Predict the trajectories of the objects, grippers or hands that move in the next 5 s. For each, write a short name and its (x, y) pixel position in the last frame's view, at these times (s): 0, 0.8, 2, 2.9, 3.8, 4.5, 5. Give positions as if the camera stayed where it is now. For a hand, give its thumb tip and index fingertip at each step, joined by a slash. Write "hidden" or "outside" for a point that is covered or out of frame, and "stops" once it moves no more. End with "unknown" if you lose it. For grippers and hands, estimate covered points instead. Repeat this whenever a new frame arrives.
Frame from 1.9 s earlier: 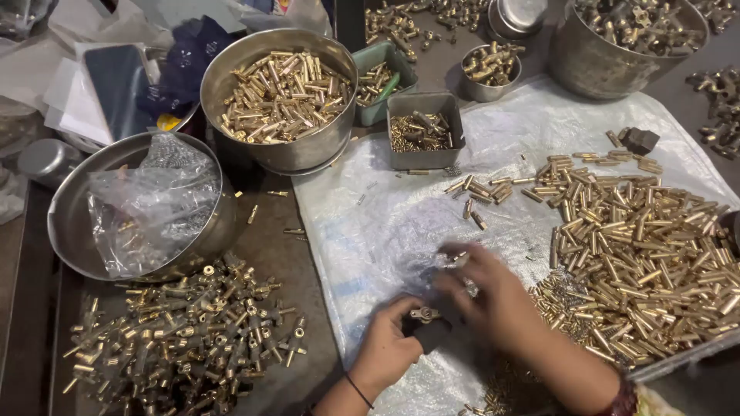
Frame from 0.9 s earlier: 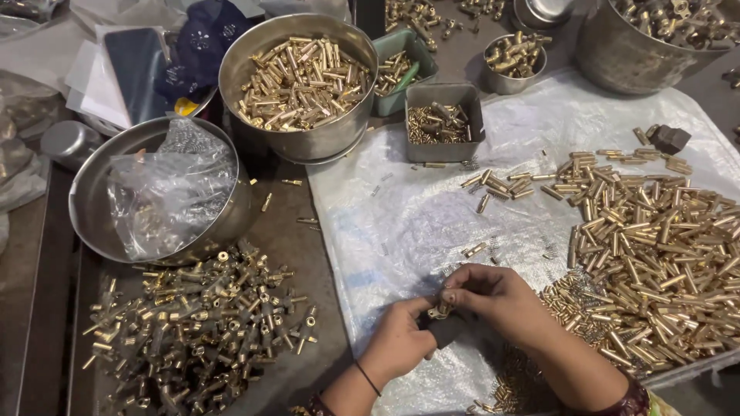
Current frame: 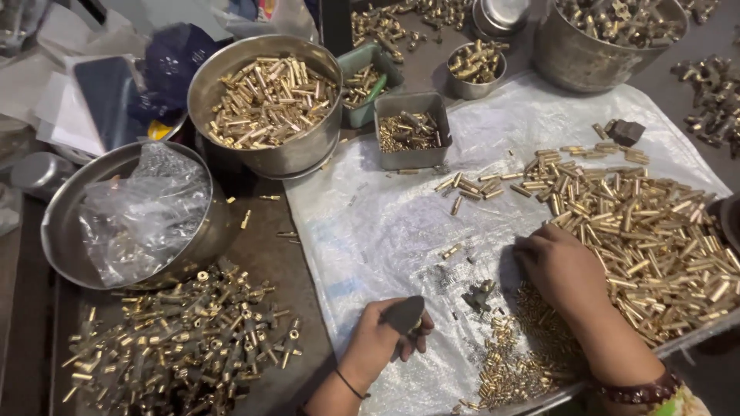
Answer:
brass valve body: (413, 330) (404, 318) (409, 312) (403, 317) (408, 316) (403, 310) (411, 317)
left hand: (415, 314)/(427, 327) (394, 300)/(405, 305) (402, 291)/(418, 307) (407, 291)/(418, 304) (405, 292)/(421, 320) (394, 286)/(412, 308) (406, 304)/(422, 315)
right hand: (519, 252)/(517, 241) (428, 322)/(417, 299) (428, 296)/(424, 276) (462, 267)/(459, 253) (452, 277)/(444, 257) (425, 311)/(426, 297) (434, 322)/(431, 312)

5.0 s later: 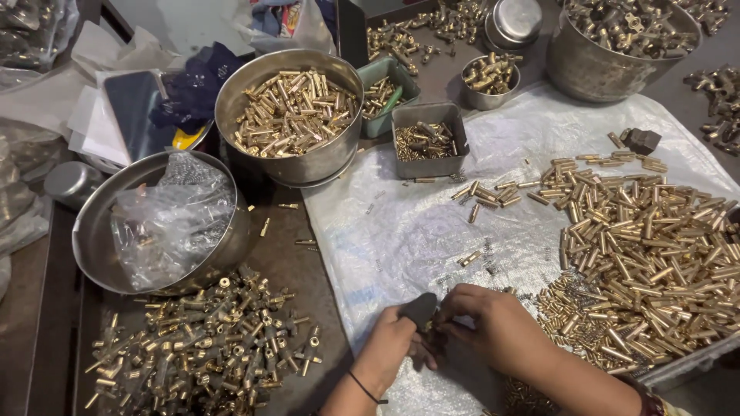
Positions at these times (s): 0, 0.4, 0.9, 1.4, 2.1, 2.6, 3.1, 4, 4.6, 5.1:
brass valve body: (425, 327) (415, 329) (444, 322) (439, 318) (430, 324) (439, 319) (441, 327) (424, 342) (427, 342) (435, 362)
small brass spindle: (468, 259) (468, 259) (468, 259) (468, 259) (468, 259) (489, 271) (445, 321) hidden hidden hidden
left hand: (420, 313)/(436, 325) (416, 301)/(427, 320) (454, 335)/(451, 285) (461, 330)/(466, 316) (456, 333)/(458, 322) (448, 336)/(461, 322) (442, 348)/(453, 333) (430, 302)/(443, 326) (430, 307)/(443, 331) (420, 306)/(451, 344)
right hand: (449, 331)/(446, 322) (479, 301)/(473, 287) (497, 283)/(487, 261) (549, 255)/(546, 245) (454, 327)/(448, 312) (471, 281)/(470, 271) (460, 317)/(450, 306) (522, 295)/(531, 291) (522, 321)/(497, 299) (464, 352)/(462, 337)

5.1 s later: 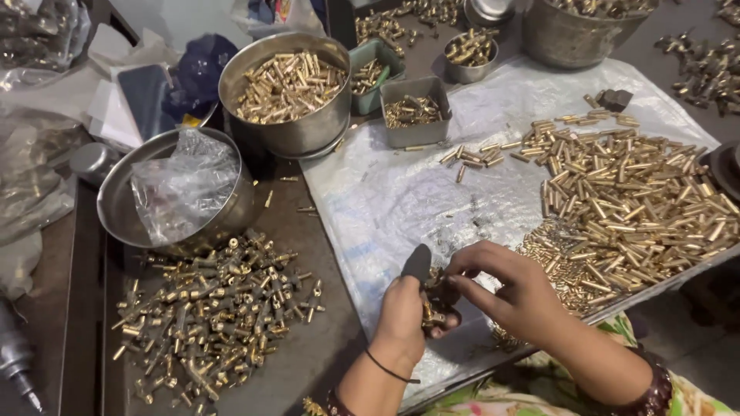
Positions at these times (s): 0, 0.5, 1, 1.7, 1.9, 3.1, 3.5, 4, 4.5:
pneumatic screwdriver: (9, 347) (9, 347) (9, 347) (104, 301) (282, 302) (372, 342) (319, 355) (371, 331) (350, 333)
brass valve body: (432, 300) (424, 336) hidden hidden hidden hidden hidden hidden hidden
brass valve body: hidden hidden hidden hidden hidden hidden (231, 401) (185, 401) (184, 405)
left hand: (417, 253)/(446, 284) (418, 298)/(432, 309) (199, 346)/(182, 309) (160, 372)/(130, 316) (306, 364)/(271, 306) (238, 404)/(243, 366) (264, 340)/(291, 352) (300, 367)/(305, 313) (404, 356)/(362, 317)
right hand: (456, 284)/(453, 270) (433, 326)/(435, 309) (415, 338)/(416, 325) (293, 320)/(281, 262) (309, 269)/(302, 253) (391, 358)/(367, 320) (375, 371)/(341, 297) (380, 364)/(360, 322) (421, 355)/(405, 314)

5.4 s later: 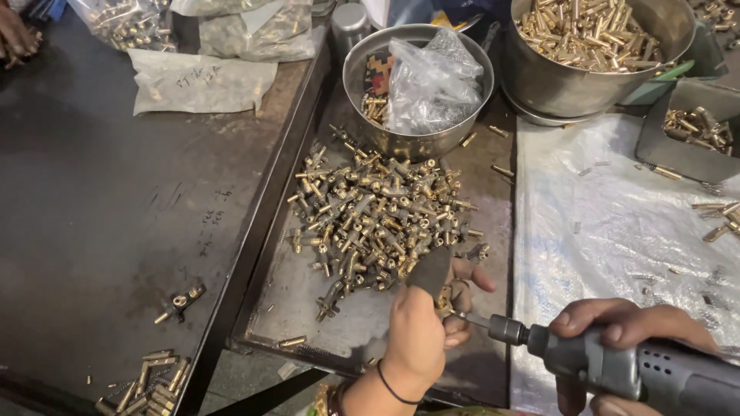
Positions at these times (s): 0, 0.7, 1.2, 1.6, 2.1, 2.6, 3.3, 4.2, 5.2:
pneumatic screwdriver: (642, 372) (638, 348) (619, 346) (613, 339) (616, 342) (636, 311) (593, 275) (562, 306) (558, 345)
brass valve body: (445, 303) (450, 316) (174, 231) stops
brass valve body: hidden hidden hidden hidden hidden (395, 271) (433, 248) (444, 237) (446, 254)
left hand: (432, 251)/(476, 284) (446, 281)/(476, 285) (332, 288)/(345, 252) (340, 285)/(365, 278) (340, 316)/(358, 271) (396, 228)/(407, 247) (428, 212)/(446, 229) (435, 208)/(456, 223) (433, 231)/(459, 239)
right hand: (588, 386)/(607, 328) (610, 371)/(603, 308) (561, 365)/(578, 309) (560, 364)/(570, 307) (556, 364)/(563, 310) (565, 334)/(587, 266) (537, 291)/(548, 235) (525, 308)/(528, 276) (545, 346)/(516, 328)

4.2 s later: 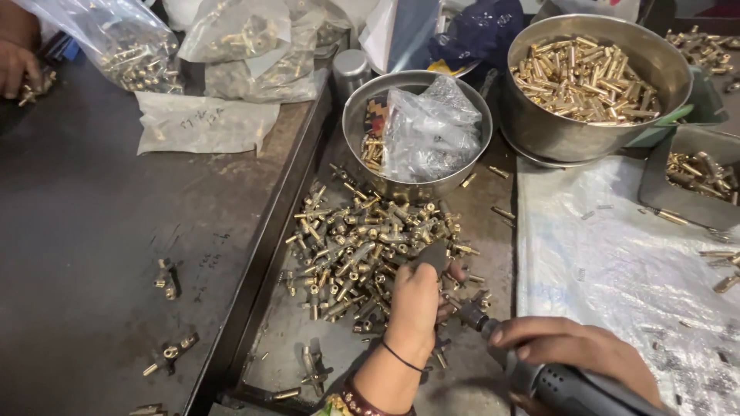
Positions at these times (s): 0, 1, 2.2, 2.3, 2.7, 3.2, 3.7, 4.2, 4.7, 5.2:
pneumatic screwdriver: (567, 387) outside (593, 404) (592, 409) outside outside outside outside (503, 391) (577, 404)
brass valve body: (443, 291) (444, 312) (127, 288) stops
brass valve body: hidden hidden (413, 311) (420, 316) (416, 324) (423, 336) (421, 341) (356, 294) (55, 254) (55, 254)
left hand: (433, 260)/(455, 276) (431, 286)/(458, 297) (415, 271)/(418, 278) (418, 276)/(428, 301) (408, 271)/(438, 321) (427, 295)/(442, 328) (417, 306)/(440, 325) (358, 298)/(375, 286) (370, 211)/(373, 194) (413, 272)/(413, 262)
right hand: (527, 385)/(530, 351) outside (517, 402)/(532, 365) (514, 404)/(534, 365) outside/(553, 379) outside outside outside outside (579, 385)/(534, 362)

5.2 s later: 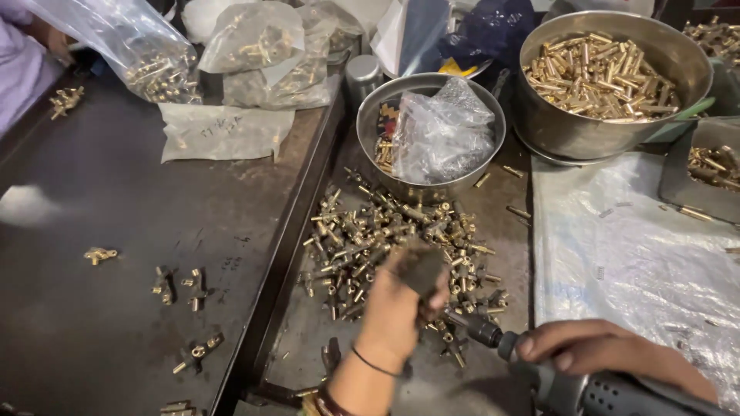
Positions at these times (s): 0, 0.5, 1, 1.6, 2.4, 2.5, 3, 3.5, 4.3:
pneumatic screwdriver: (601, 391) (643, 412) (632, 415) outside (529, 412) (531, 396) (500, 385) (514, 387) outside
brass valve body: (423, 296) (435, 317) (433, 328) (437, 337) (354, 294) (319, 285) (122, 232) stops
brass valve body: hidden hidden hidden hidden hidden hidden (333, 190) (321, 196) (436, 330)
left hand: (432, 267)/(433, 258) (438, 293)/(441, 281) (413, 280)/(452, 319) (450, 304)/(470, 336) (346, 303)/(368, 289) (273, 257)/(270, 230) (342, 213)/(333, 210) (313, 207)/(317, 194) (421, 282)/(457, 332)
right hand: (602, 371)/(556, 351) (561, 406)/(586, 359) outside/(574, 367) outside outside outside outside/(511, 399) outside (636, 410)/(583, 389)

